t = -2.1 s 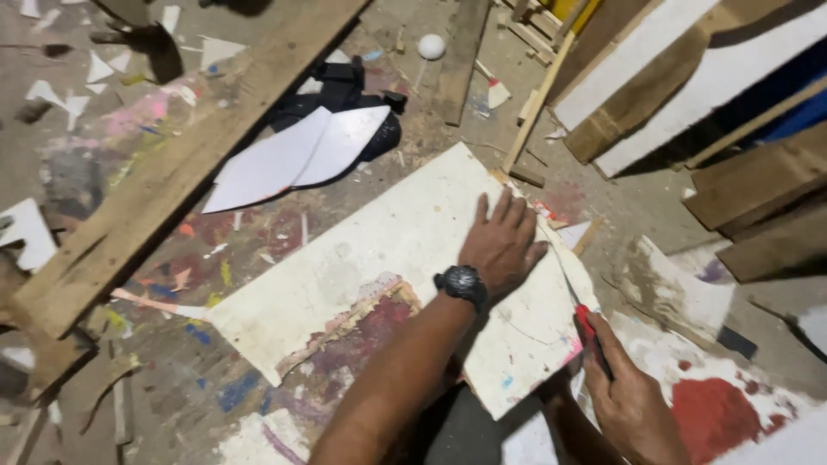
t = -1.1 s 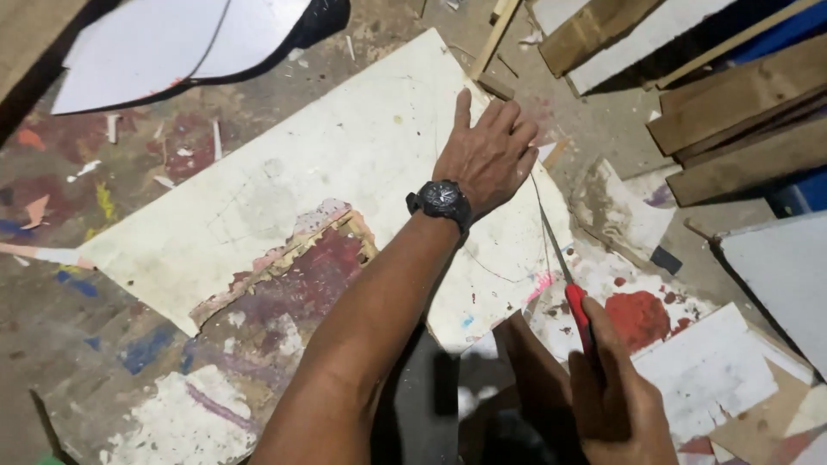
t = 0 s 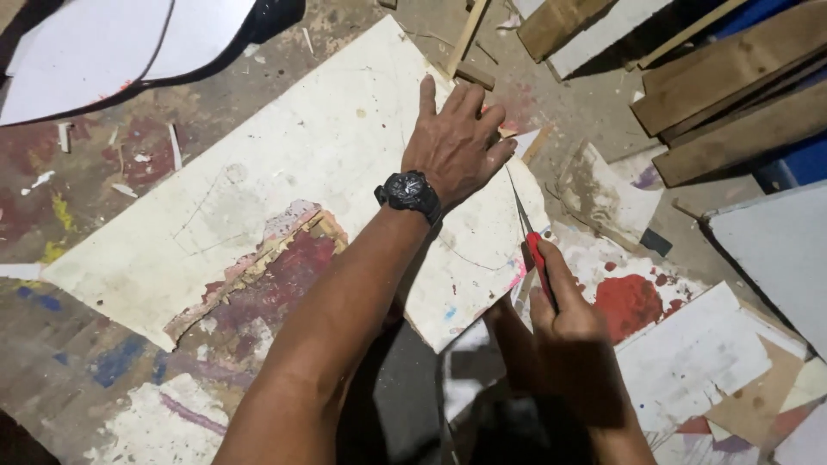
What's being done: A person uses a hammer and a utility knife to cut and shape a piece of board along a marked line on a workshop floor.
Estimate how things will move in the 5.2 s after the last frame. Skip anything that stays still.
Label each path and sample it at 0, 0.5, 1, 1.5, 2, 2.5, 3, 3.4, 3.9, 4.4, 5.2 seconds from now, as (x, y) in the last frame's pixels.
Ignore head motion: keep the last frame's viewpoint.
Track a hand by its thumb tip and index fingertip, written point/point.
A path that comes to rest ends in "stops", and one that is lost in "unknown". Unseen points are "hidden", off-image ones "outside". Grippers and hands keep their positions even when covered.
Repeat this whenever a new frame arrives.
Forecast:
red-handled saw knife: (532, 242) (552, 291) (571, 321) (540, 251) (528, 237) (572, 345) (536, 252) (542, 263) (580, 348) (539, 260) (536, 245)
left hand: (511, 138)/(491, 121) (511, 137)/(494, 118) (511, 135)/(489, 119) (510, 136)/(490, 120) (508, 131)/(492, 115) (509, 132)/(491, 117) (511, 130)/(493, 115) (509, 124)/(494, 113) (508, 124)/(493, 114) (509, 127)/(495, 114) (503, 123)/(487, 112)
right hand: (527, 299)/(542, 241) (547, 350)/(560, 302) (579, 395)/(593, 335) (516, 323)/(533, 260) (495, 297)/(522, 279) (571, 403)/(588, 353) (548, 313)/(550, 260) (542, 330)/(554, 278) (591, 422)/(606, 359) (548, 314)/(549, 262) (526, 296)/(549, 240)

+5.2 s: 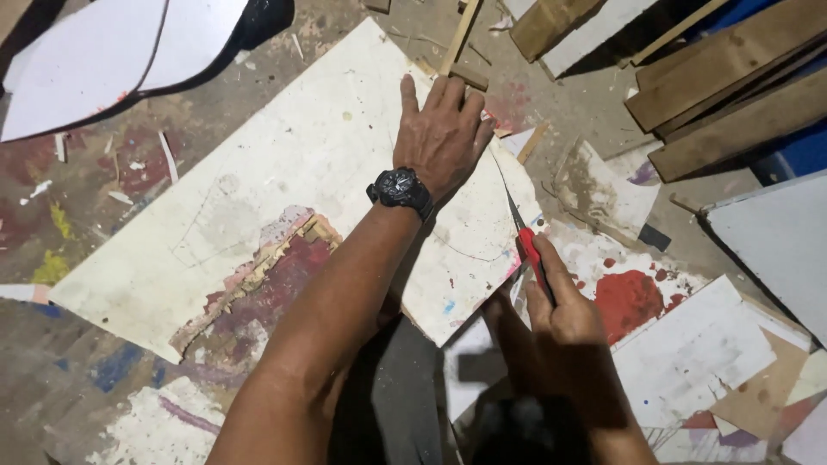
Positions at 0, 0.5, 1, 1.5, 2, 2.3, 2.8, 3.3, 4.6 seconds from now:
white notched board: (306, 165) (312, 165) (305, 167) (309, 163) (313, 157) (318, 158) (310, 163) (316, 170) (331, 184)
red-handled saw knife: (526, 238) (527, 229) (572, 317) (543, 264) (530, 239) (560, 302) (532, 256) (529, 256) (543, 247)
left hand: (491, 117)/(475, 107) (506, 176)/(508, 135) (502, 167)/(495, 134) (505, 167)/(501, 133) (505, 167)/(500, 136) (509, 168)/(502, 138) (504, 163)/(496, 135) (507, 160)/(501, 128) (504, 127)/(485, 118)
right hand: (516, 288)/(540, 233) (513, 283)/(541, 220) (580, 382)/(588, 326) (554, 320)/(554, 267) (515, 289)/(541, 237) (581, 359)/(571, 320) (530, 316)/(544, 262) (520, 300)/(530, 258) (528, 307)/(549, 253)

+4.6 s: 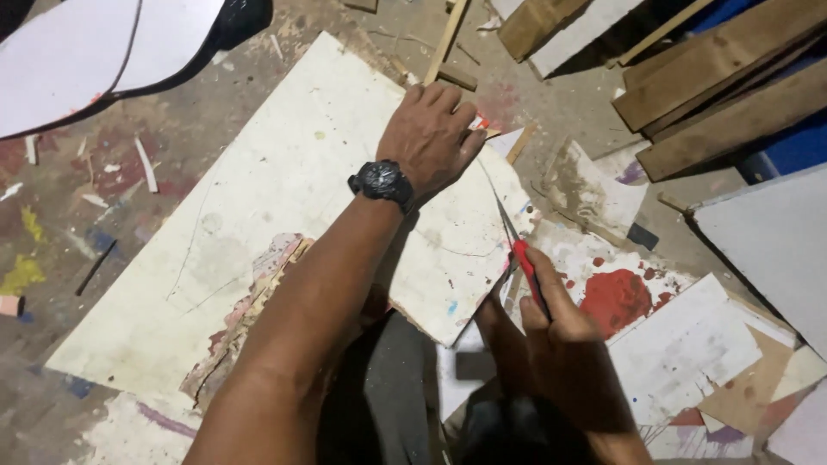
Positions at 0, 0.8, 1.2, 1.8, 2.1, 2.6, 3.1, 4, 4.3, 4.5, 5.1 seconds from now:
red-handled saw knife: (519, 249) (509, 252) (550, 304) (533, 276) (517, 258) (541, 305) (505, 232) (561, 318) (512, 238) (520, 245) (519, 250)
left hand: (482, 129)/(464, 120) (475, 112)/(464, 110) (476, 104)/(461, 111) (469, 102)/(462, 113) (475, 99)/(461, 109) (475, 106)/(463, 113) (480, 109)/(461, 113) (483, 105)/(472, 104) (477, 102)/(470, 100) (473, 102)/(470, 103) (476, 101)/(469, 110)
right hand: (505, 310)/(526, 256) (520, 310)/(522, 255) (556, 368)/(561, 308) (556, 346)/(510, 306) (518, 323)/(494, 275) (546, 340)/(550, 288) (509, 279)/(519, 232) (560, 373)/(570, 308) (481, 296)/(509, 252) (523, 299)/(512, 249) (528, 302)/(526, 252)

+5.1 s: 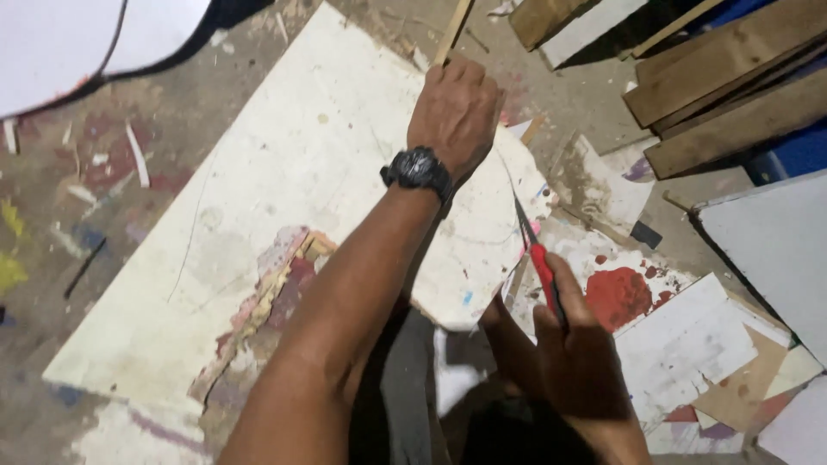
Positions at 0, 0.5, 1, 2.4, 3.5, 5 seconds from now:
white notched board: (315, 178) (322, 174) (314, 182) (328, 214) (334, 213) (335, 219)
red-handled saw knife: (538, 253) (559, 288) (536, 252) (540, 234) (540, 250) (537, 249)
left hand: (493, 92)/(484, 102) (485, 91)/(481, 97) (491, 93)/(478, 97) (481, 134)/(468, 116) (459, 146)/(478, 120) (455, 145)/(473, 120)
right hand: (548, 308)/(545, 254) (556, 324)/(539, 268) (547, 304)/(546, 251) (557, 298)/(555, 236) (561, 314)/(549, 261) (524, 311)/(538, 274)

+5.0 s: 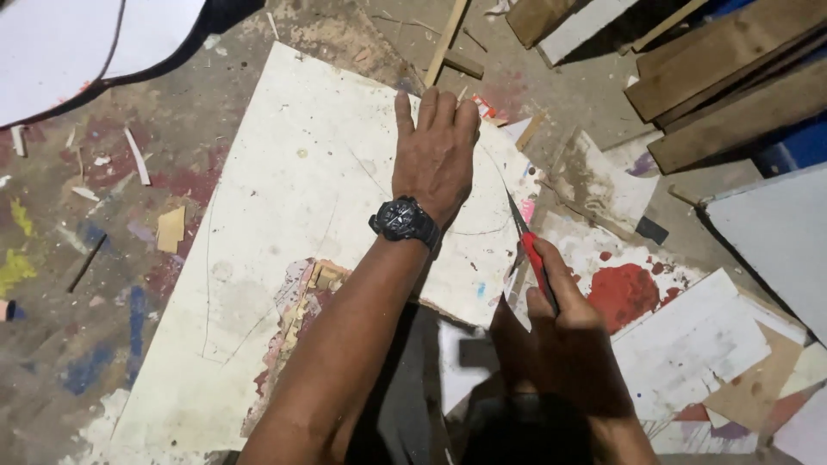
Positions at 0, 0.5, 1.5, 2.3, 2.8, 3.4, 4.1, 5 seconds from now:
red-handled saw knife: (529, 242) (567, 317) (551, 289) (522, 239) (557, 303) (529, 252) (524, 238) (517, 239)
left hand: (450, 138)/(468, 113) (451, 131)/(467, 113) (466, 128)/(473, 110) (486, 114)/(461, 100) (486, 110)/(458, 91) (484, 104)/(458, 96) (476, 101)/(459, 97) (475, 97)/(460, 96)
right hand: (513, 304)/(529, 268) (591, 388)/(576, 334) (558, 358)/(532, 327) (504, 309)/(529, 256) (553, 380)/(560, 321) (540, 317)/(543, 258) (528, 292)/(532, 236) (518, 293)/(522, 240)

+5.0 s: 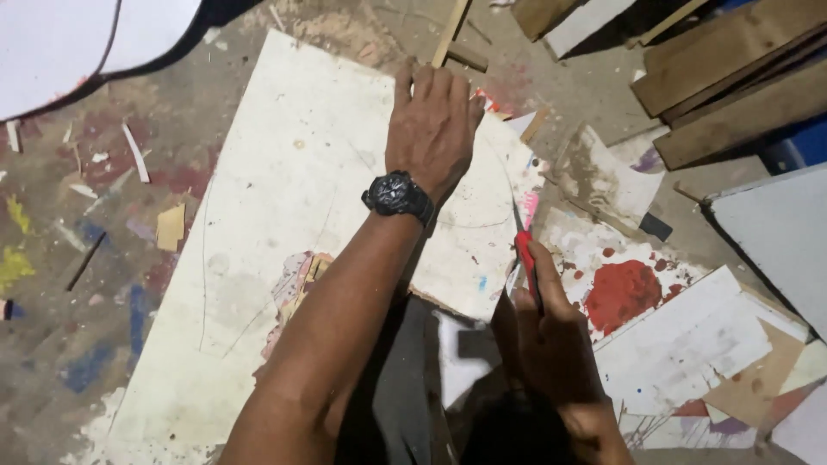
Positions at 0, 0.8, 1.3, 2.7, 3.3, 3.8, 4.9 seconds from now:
white notched board: (327, 201) (328, 207) (331, 201) (325, 202) (331, 220) (310, 214) (356, 326)
red-handled saw knife: (523, 242) (535, 270) (530, 264) (520, 274) (519, 274) (512, 296) outside
left hand: (476, 99)/(460, 98) (473, 100)/(457, 102) (480, 99)/(463, 100) (477, 103)/(462, 103) (320, 141)/(307, 126) (230, 342)/(150, 309) outside/(111, 461)
right hand: (526, 296)/(528, 242) (526, 347)/(543, 279) (529, 313)/(533, 260) (518, 320)/(531, 280) (508, 323)/(537, 265) (501, 338)/(520, 280) outside

